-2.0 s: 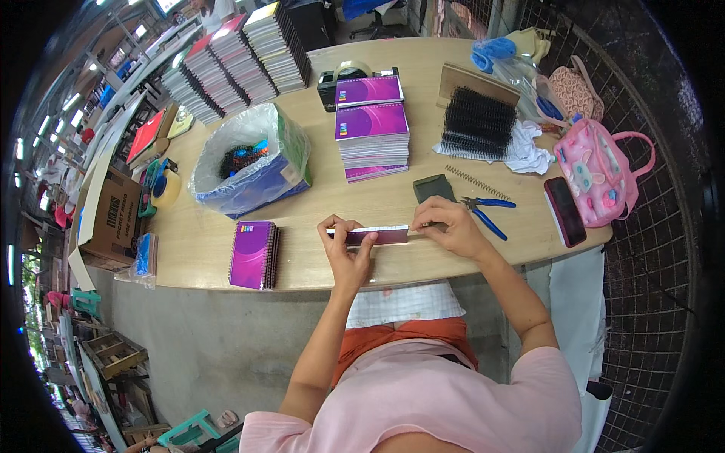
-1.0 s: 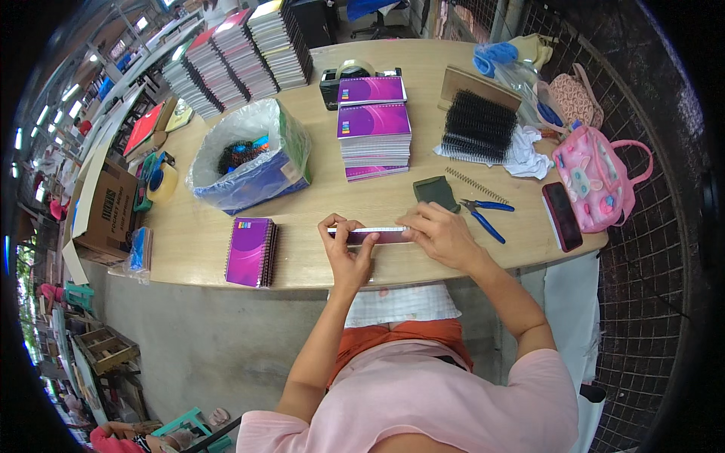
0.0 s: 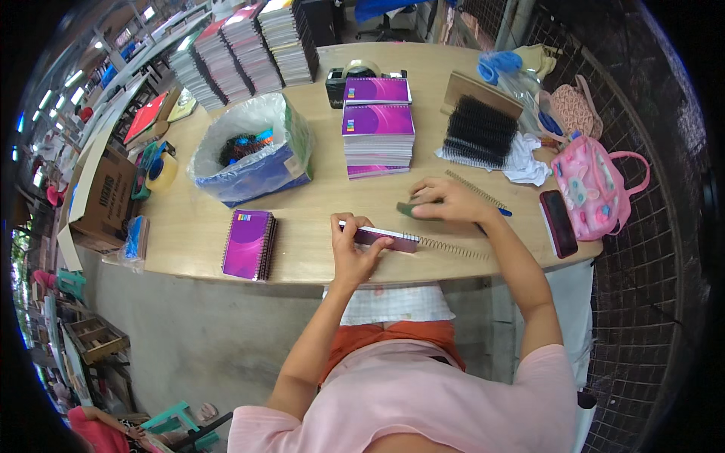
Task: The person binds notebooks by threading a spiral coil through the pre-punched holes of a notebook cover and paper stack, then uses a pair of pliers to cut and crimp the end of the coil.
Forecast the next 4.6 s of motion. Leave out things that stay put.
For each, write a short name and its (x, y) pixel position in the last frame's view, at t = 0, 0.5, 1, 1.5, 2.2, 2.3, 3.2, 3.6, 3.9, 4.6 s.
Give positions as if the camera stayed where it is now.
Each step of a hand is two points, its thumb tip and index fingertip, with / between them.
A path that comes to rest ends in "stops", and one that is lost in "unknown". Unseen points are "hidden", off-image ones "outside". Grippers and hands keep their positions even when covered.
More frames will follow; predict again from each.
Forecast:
purple notebook: (381, 239) (390, 238) (392, 239) (396, 240) (399, 244) (399, 243) (391, 246) (389, 254) (389, 253) (378, 235)
dark green rubber pad: (417, 210) (424, 218) (406, 225) (396, 226) (390, 222) (387, 216) (395, 205) stops
blue-handled pliers: (502, 212) (502, 212) (502, 212) (502, 212) (502, 212) (502, 212) (444, 216) (392, 211) (386, 223) (435, 182)
spiral binding coil: (445, 247) (439, 234) (430, 249) (415, 243) (408, 242) (407, 238) (401, 228) (401, 237) (398, 235) (384, 217)
left hand: (390, 240)/(368, 228) (396, 239)/(369, 224) (399, 240)/(371, 224) (366, 230)/(361, 219) (370, 230)/(358, 212) (368, 230)/(356, 211) (361, 232)/(342, 198) (360, 237)/(341, 200) (360, 236)/(338, 199) (354, 237)/(317, 201)
right hand: (420, 220)/(416, 218) (415, 216)/(413, 216) (404, 223)/(405, 225) (403, 218)/(401, 219) (387, 214)/(392, 214) (383, 215)/(392, 211) (439, 230)/(442, 198) (395, 218)/(381, 207) (399, 221)/(388, 206) (425, 188)/(431, 174)

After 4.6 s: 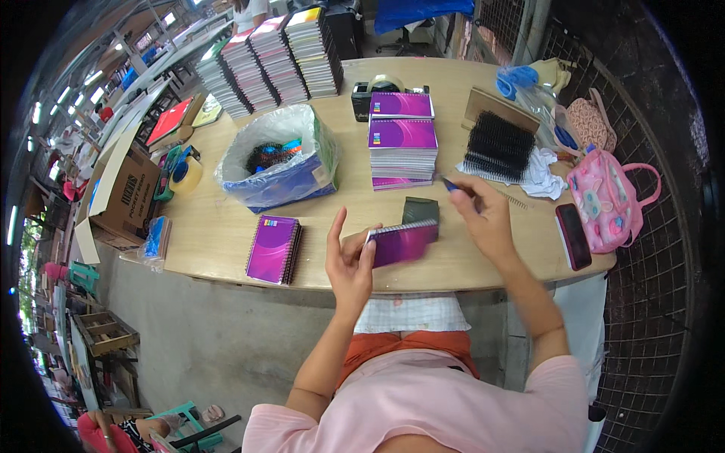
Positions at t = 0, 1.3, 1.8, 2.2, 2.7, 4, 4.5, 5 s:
purple notebook: (400, 243) (399, 276) (400, 274) (389, 260) (290, 167) (274, 247) (277, 239) (265, 248)
blue-handled pliers: (457, 190) (429, 233) (429, 226) (430, 235) (448, 235) (480, 226) (478, 223) (489, 218)
spiral binding coil: (406, 226) (411, 268) (414, 262) (399, 245) (290, 140) (290, 251) (291, 242) (283, 251)
left hand: (376, 245)/(341, 210) (391, 242)/(399, 221) (388, 237)/(387, 219) (369, 228)/(367, 213) (262, 133)/(263, 118) (253, 244)/(250, 230) (288, 251)/(270, 230) (303, 239)/(282, 214)
right hand: (446, 199)/(451, 186) (433, 247)/(432, 219) (433, 229)/(422, 204) (431, 250)/(435, 219) (450, 249)/(446, 241) (482, 241)/(494, 216) (484, 236)/(495, 213) (485, 233)/(496, 212)

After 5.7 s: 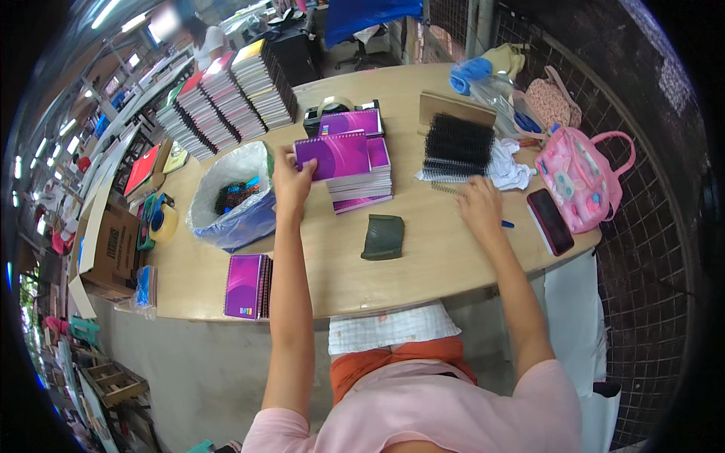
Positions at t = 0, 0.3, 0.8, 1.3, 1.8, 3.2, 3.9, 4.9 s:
purple notebook: (333, 156) (358, 272) (374, 276) (374, 275) (374, 275) (380, 276) (383, 281) (379, 266)
dark green rubber pad: (383, 237) (383, 237) (383, 237) (383, 237) (383, 237) (383, 237) (383, 237) (410, 239)
spiral binding coil: (453, 190) (451, 188) (432, 247) (429, 251) (431, 252) (419, 268) (429, 274) (425, 264)
left hand: (311, 160)/(300, 148) (327, 285)/(334, 259) (364, 279)/(359, 271) (363, 277)/(358, 271) (363, 278)/(357, 272) (385, 274)/(367, 270) (389, 276)/(373, 270) (375, 264)/(354, 254)
right hand: (457, 200)/(463, 187) (450, 193)/(451, 185) (417, 257)/(410, 247) (418, 264)/(413, 258) (417, 269)/(413, 261) (413, 271)/(410, 260) (399, 260)/(395, 238) (411, 249)/(397, 248)

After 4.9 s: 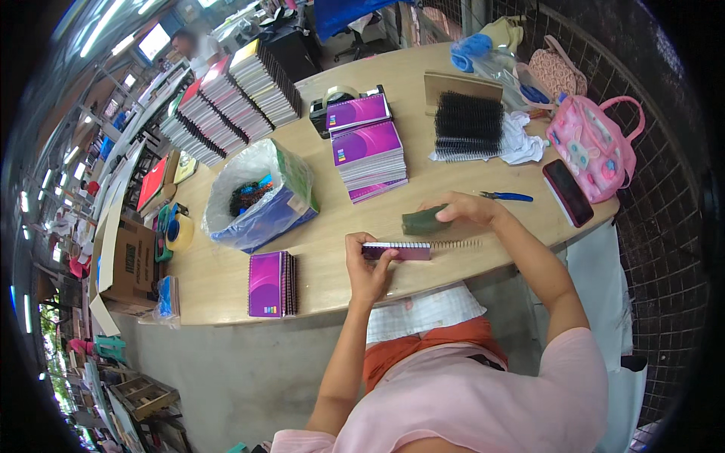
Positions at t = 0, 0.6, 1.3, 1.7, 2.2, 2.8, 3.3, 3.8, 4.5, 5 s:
purple notebook: (397, 251) (404, 256) (397, 253) (389, 258) (385, 254) (388, 263) (377, 250) (374, 271) (373, 280) (379, 280)
dark green rubber pad: (425, 221) (403, 227) (407, 219) stops
blue-handled pliers: (504, 198) (504, 198) (504, 198) (498, 206) (381, 212) (391, 229) (431, 234) (412, 225) (378, 230) (384, 225)
spiral binding coil: (443, 245) (419, 250) (404, 236) (394, 239) (393, 235) (395, 247) (400, 229) (382, 259) (384, 268) (388, 264)
left hand: (393, 251)/(371, 243) (373, 249)/(353, 230) (368, 247)/(341, 221) (360, 251)/(333, 228) (352, 241)/(325, 214) (357, 250)/(325, 223) (408, 283)/(396, 269) (353, 243)/(349, 212) (353, 256)/(353, 224) (358, 251)/(351, 225)
right hand: (427, 231)/(413, 231) (410, 233)/(396, 223) (447, 211)/(446, 185) (498, 213)/(506, 191) (397, 226)/(376, 197) (398, 241)/(388, 215) (408, 260)/(417, 233) (405, 241)/(408, 205) (386, 243)/(381, 214) (393, 230)/(374, 206)

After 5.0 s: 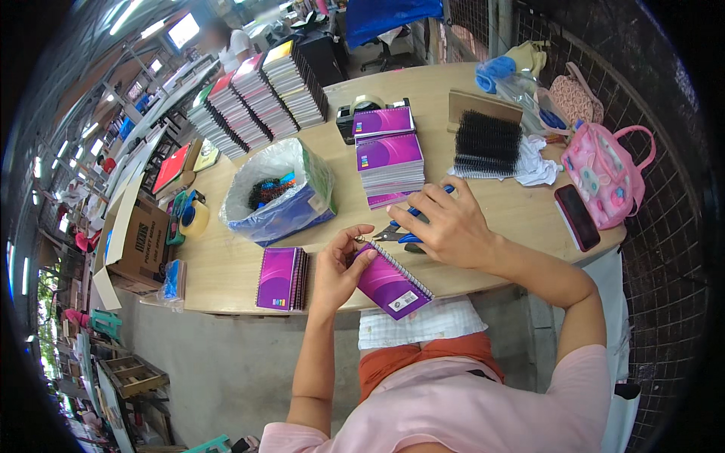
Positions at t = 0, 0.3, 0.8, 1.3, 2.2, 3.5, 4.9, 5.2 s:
purple notebook: (391, 283) (388, 272) (276, 186) (267, 260) (282, 273) stops
purple notebook: (389, 152) (389, 152) (389, 152) (389, 152) (389, 152) (405, 255) (416, 258) (416, 257)
blue-handled pliers: (402, 230) (405, 246) (442, 221) (483, 231) (477, 232) (507, 217) stops
spiral binding coil: (401, 268) (400, 258) (277, 164) (284, 253) (300, 274) (294, 276) stops
spiral binding coil: hidden hidden hidden hidden hidden (482, 172) (468, 230) (459, 242)
left hand: (374, 253)/(370, 228) (371, 251)/(367, 227) (248, 168)/(236, 152) (265, 283)/(269, 276) (301, 293)/(258, 266) (367, 254)/(362, 226) (401, 262)/(392, 259) (399, 262)/(391, 259)
right hand: (410, 236)/(395, 211) (412, 264)/(408, 241) (447, 237)/(447, 209) (485, 244)/(489, 223) (484, 246)/(492, 219) (482, 176)/(477, 170) (455, 244)/(451, 237) (451, 254)/(448, 243)

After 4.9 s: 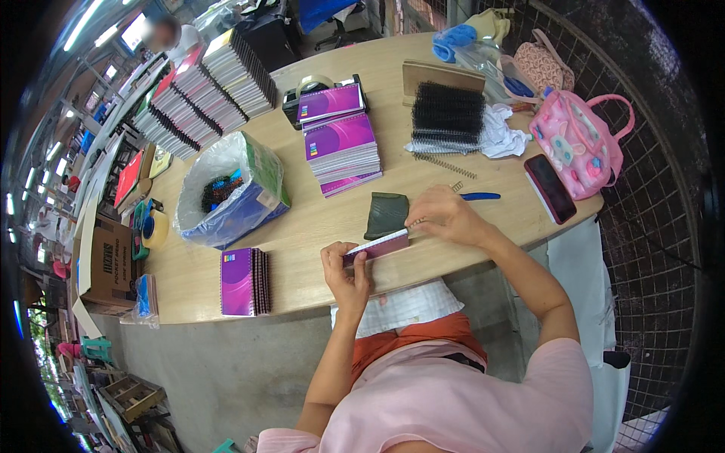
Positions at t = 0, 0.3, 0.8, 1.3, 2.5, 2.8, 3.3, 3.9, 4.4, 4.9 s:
purple notebook: (377, 247) (378, 246) (377, 247) (367, 253) (382, 247) (380, 244) (387, 252) (377, 253) (372, 258) (371, 266)
dark green rubber pad: (386, 214) (386, 214) (386, 214) (381, 216) (387, 220) (386, 222) (371, 228) (388, 204) (388, 204) hidden
blue-handled pliers: (476, 198) (476, 198) (476, 198) (476, 198) (476, 198) (476, 198) (476, 198) (463, 207) (389, 216) (340, 240)
spiral binding coil: (432, 212) (424, 226) (416, 233) (425, 245) (420, 241) (401, 236) (393, 243) (382, 233) (379, 239) (379, 246)
left hand: (362, 252)/(353, 250) (360, 252)/(351, 249) (360, 251)/(352, 249) (359, 253)/(343, 252) (379, 249)/(353, 238) (359, 243)/(334, 228) (356, 245)/(333, 226) (344, 246)/(318, 222) (340, 245)/(311, 217) (339, 249)/(308, 220)
right hand: (418, 228)/(414, 222) (415, 239)/(411, 228) (405, 240)/(402, 228) (391, 234)/(375, 211) (393, 225)/(393, 220) (386, 224)/(381, 218) (375, 225)/(375, 222) (473, 224)/(475, 193) (401, 227)/(398, 190) (368, 233)/(351, 216)

